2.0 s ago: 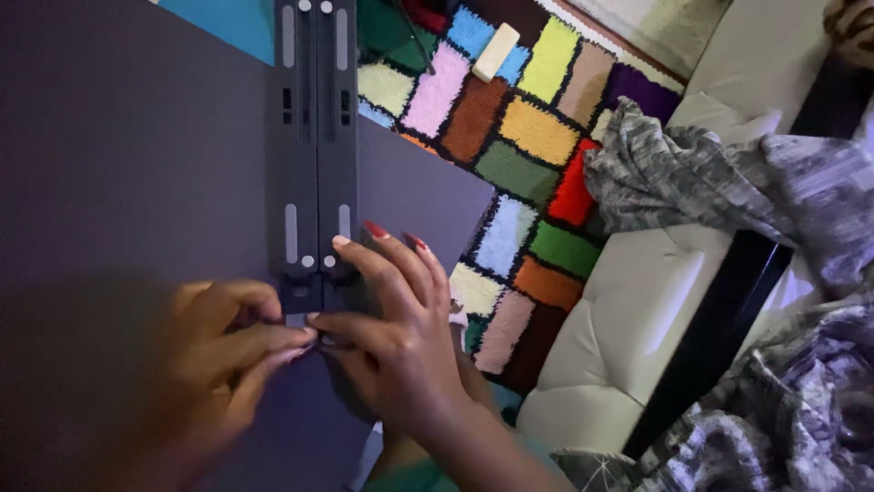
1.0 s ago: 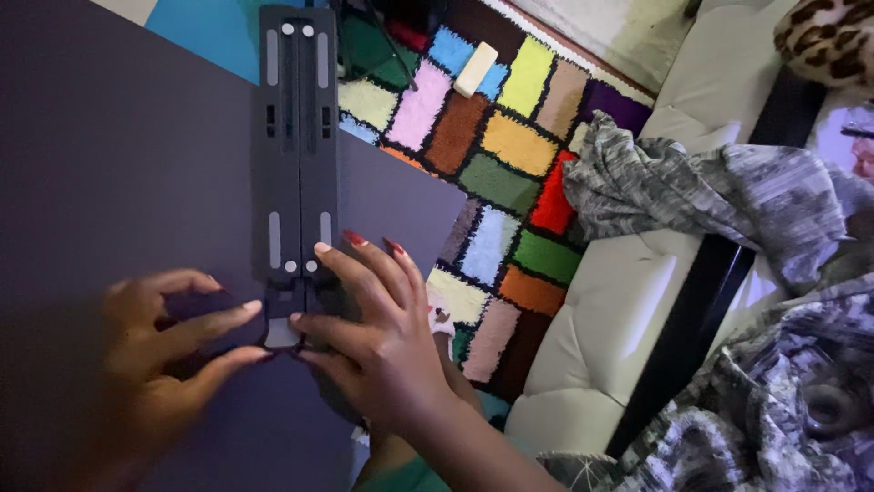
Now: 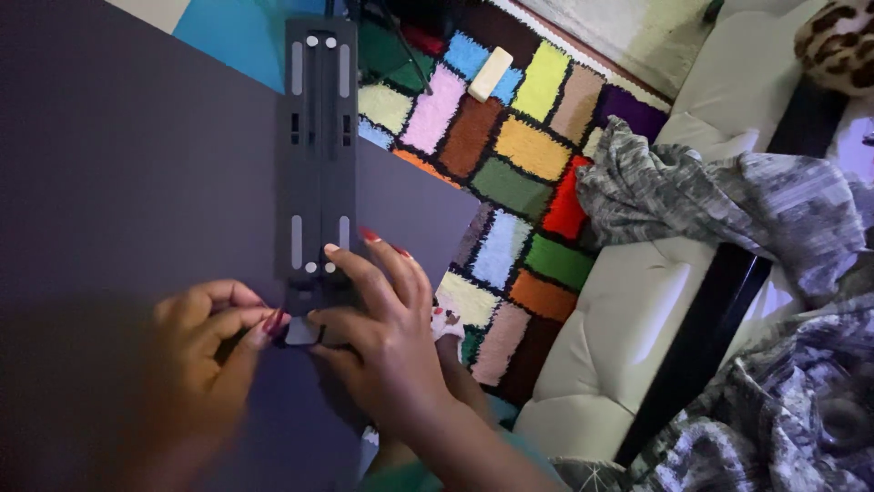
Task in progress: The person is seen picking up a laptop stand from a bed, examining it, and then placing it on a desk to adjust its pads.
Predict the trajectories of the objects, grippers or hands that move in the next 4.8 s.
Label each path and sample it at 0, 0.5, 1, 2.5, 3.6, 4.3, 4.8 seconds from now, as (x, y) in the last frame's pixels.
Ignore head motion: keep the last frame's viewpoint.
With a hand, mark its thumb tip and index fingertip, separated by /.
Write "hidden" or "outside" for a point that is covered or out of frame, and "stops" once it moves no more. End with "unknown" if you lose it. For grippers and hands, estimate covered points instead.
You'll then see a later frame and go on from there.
left hand: (262, 329)/(271, 316) (266, 330)/(263, 322) (267, 343)/(263, 335) (257, 352)/(258, 353) (264, 360)/(261, 355) (263, 356)/(257, 335) (273, 357)/(262, 344)
right hand: (317, 360)/(315, 324) (313, 363)/(305, 333) (313, 387)/(298, 348) (305, 406)/(283, 359) (312, 409)/(296, 350) stops

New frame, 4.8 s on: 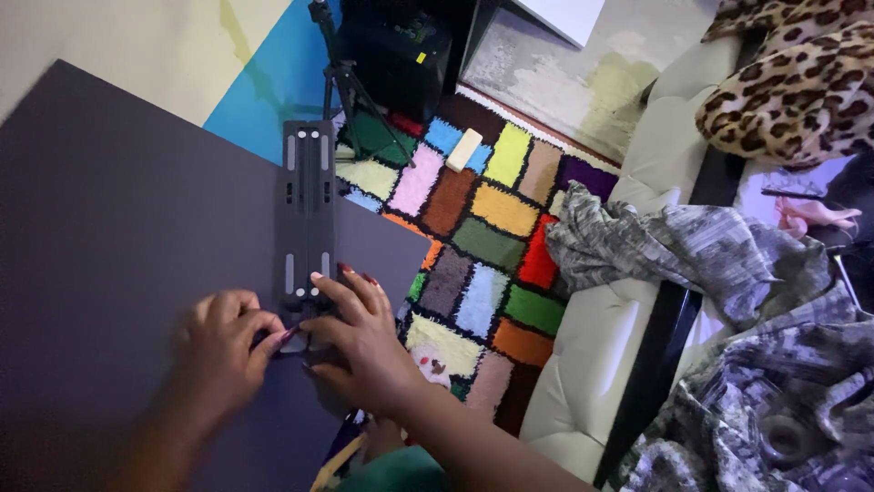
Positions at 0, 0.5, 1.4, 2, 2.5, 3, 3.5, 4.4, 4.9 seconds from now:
left hand: (285, 341)/(276, 331) (274, 338)/(273, 332) (272, 329)/(274, 311) (273, 353)/(286, 334) (275, 354)/(284, 336) (260, 362)/(281, 349) (270, 360)/(286, 344) (275, 363)/(292, 348) (276, 361)/(292, 351)
right hand: (313, 375)/(304, 330) (319, 377)/(308, 317) (305, 318)/(316, 318) (309, 311)/(316, 308) (309, 368)/(305, 333) (308, 370)/(308, 330) (308, 368)/(310, 331) (313, 367)/(307, 337) (315, 365)/(312, 332)

